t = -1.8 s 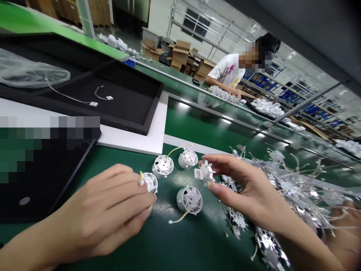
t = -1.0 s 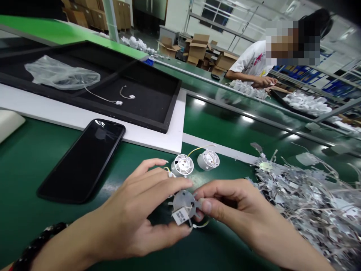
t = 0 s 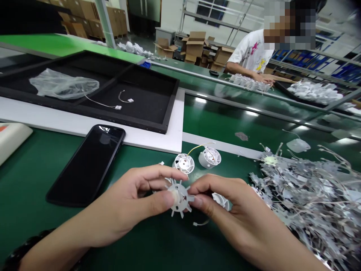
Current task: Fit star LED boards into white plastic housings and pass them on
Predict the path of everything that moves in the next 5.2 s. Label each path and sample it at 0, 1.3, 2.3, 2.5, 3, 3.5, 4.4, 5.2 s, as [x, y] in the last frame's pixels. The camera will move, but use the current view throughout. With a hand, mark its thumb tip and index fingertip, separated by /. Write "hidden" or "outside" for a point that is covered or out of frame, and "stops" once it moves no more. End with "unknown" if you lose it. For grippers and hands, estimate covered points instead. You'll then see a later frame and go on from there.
white plastic housing: [220, 203] [203, 212] [202, 215] [199, 216] [197, 217] [198, 217] [198, 215] [196, 210]
star LED board: [179, 198] hidden [204, 216] [199, 215] [196, 217] [198, 217] [196, 213] [195, 207]
left hand: [176, 196]/[185, 179] [190, 218]/[196, 209] [213, 228]/[208, 202] [209, 224]/[204, 201] [197, 231]/[203, 206] [203, 229]/[207, 207] [197, 224]/[205, 209] [196, 219]/[210, 209]

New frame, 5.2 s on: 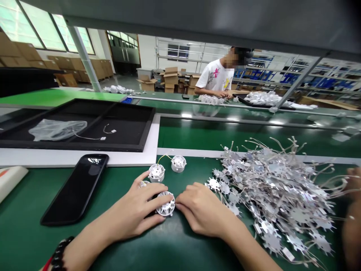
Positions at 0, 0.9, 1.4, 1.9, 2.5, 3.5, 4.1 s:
white plastic housing: [165, 204] [171, 187] [175, 186] [199, 164] stops
white plastic housing: [178, 163] [178, 163] [178, 163] [177, 165] [160, 198] [157, 207] [156, 208]
white plastic housing: [144, 186] [146, 190] [128, 179] stops
star LED board: [166, 203] [171, 185] [176, 183] [200, 162] stops
left hand: [163, 209]/[172, 199] [137, 192]/[146, 193] unknown
right hand: [180, 203]/[182, 211] [179, 194]/[177, 186] [179, 191]/[174, 188] [175, 183]/[173, 177] [173, 200]/[166, 203] [180, 191]/[176, 196] [210, 186]/[216, 179]

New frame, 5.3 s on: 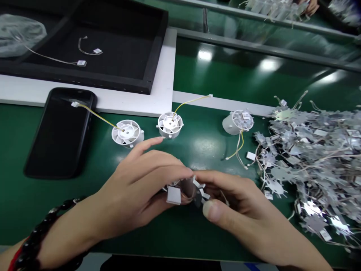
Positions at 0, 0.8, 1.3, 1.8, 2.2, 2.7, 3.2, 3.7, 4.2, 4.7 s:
white plastic housing: [172, 186] hidden hidden hidden hidden hidden [172, 178] [173, 177] stops
star LED board: [192, 191] [183, 193] [184, 182] [183, 187] [181, 181] [186, 176] [175, 178] [174, 177] stops
left hand: [179, 186]/[191, 178] [181, 204]/[186, 186] [182, 192]/[193, 167] [183, 181]/[195, 177] [181, 174]/[187, 171] [183, 183]/[190, 156] [177, 191]/[176, 167] [183, 197]/[178, 169] [182, 198]/[177, 167] [173, 186]/[178, 164]
right hand: [195, 207]/[177, 185] [202, 190]/[199, 201] [205, 181]/[196, 174] [204, 184]/[193, 196] [198, 188]/[189, 192] [197, 182]/[200, 187] [191, 174]/[195, 183] [188, 173]/[190, 181] [185, 173]/[191, 180] [193, 177]/[185, 177]

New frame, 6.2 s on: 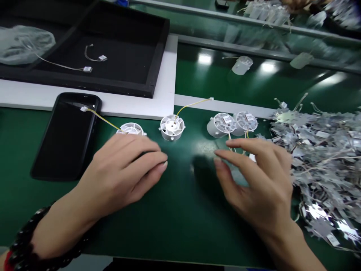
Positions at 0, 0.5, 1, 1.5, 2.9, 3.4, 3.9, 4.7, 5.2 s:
white plastic housing: [172, 128] [175, 154] [175, 163] stops
star LED board: hidden hidden hidden hidden [210, 154] [174, 182] [177, 189] [188, 197] [177, 190]
left hand: [162, 163]/[165, 161] [174, 170]/[172, 162] [168, 171]/[183, 161] [166, 174]/[184, 164] [183, 186]/[191, 155] [165, 170]/[184, 164] [162, 166]/[184, 166] [180, 192]/[202, 176] [174, 178]/[189, 172]
right hand: [220, 158]/[217, 156] [202, 173]/[193, 165] [206, 164]/[197, 161] [265, 141]/[269, 131] [325, 259]/[281, 204] [237, 170]/[238, 172] [197, 191]/[193, 178] [199, 196]/[198, 206] [189, 175]/[204, 199]

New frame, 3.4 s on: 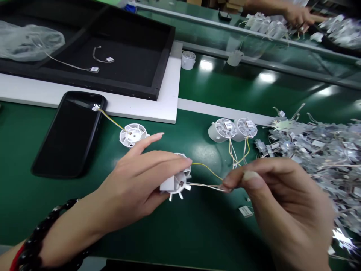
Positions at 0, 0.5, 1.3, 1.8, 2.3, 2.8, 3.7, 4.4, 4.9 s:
white plastic housing: [180, 166] [180, 166] [180, 166] [180, 166] [180, 166] [180, 166] [181, 170] stops
star LED board: [177, 183] [180, 190] [192, 198] [182, 191] [183, 184] [183, 166] [182, 170] [181, 172] [181, 173]
left hand: [168, 171]/[188, 166] [166, 167]/[188, 168] [184, 193]/[207, 178] [180, 179]/[194, 174] [179, 182]/[191, 164] [177, 174]/[189, 143] [182, 182]/[188, 154] [184, 186]/[188, 160] [183, 187]/[189, 161]
right hand: [239, 174]/[241, 176] [200, 193]/[196, 181] [202, 198]/[201, 207] [192, 177]/[207, 201] [194, 169]/[200, 190] [193, 157]/[201, 178] [192, 165]/[209, 184] [202, 169]/[194, 171] [204, 170]/[196, 172]

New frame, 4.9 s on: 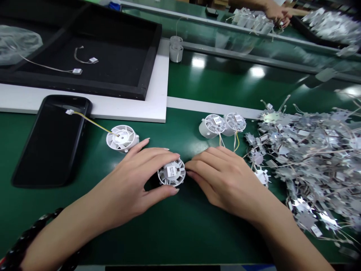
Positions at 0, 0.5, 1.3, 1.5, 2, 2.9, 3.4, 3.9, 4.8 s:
white plastic housing: [171, 172] [172, 171] [172, 174] [175, 173] [172, 172] [172, 164] [170, 165] [168, 171] [169, 164]
star LED board: [172, 172] [172, 171] [172, 176] [174, 174] [172, 174] [174, 180] [174, 184] [170, 175] [170, 161]
left hand: [174, 187]/[179, 160] [176, 189]/[181, 159] [170, 191]/[182, 159] [171, 189]/[183, 155] [166, 178]/[182, 159] [155, 175]/[183, 168] [150, 175]/[182, 172] [163, 178]/[180, 171] [135, 174]/[161, 166]
right hand: [195, 168]/[187, 170] [199, 165]/[189, 172] [196, 173]/[190, 178] [193, 171]/[192, 176] [184, 181]/[184, 167] [198, 173]/[192, 179] [190, 173]/[187, 179] [189, 172]/[189, 181] [166, 192]/[165, 187]

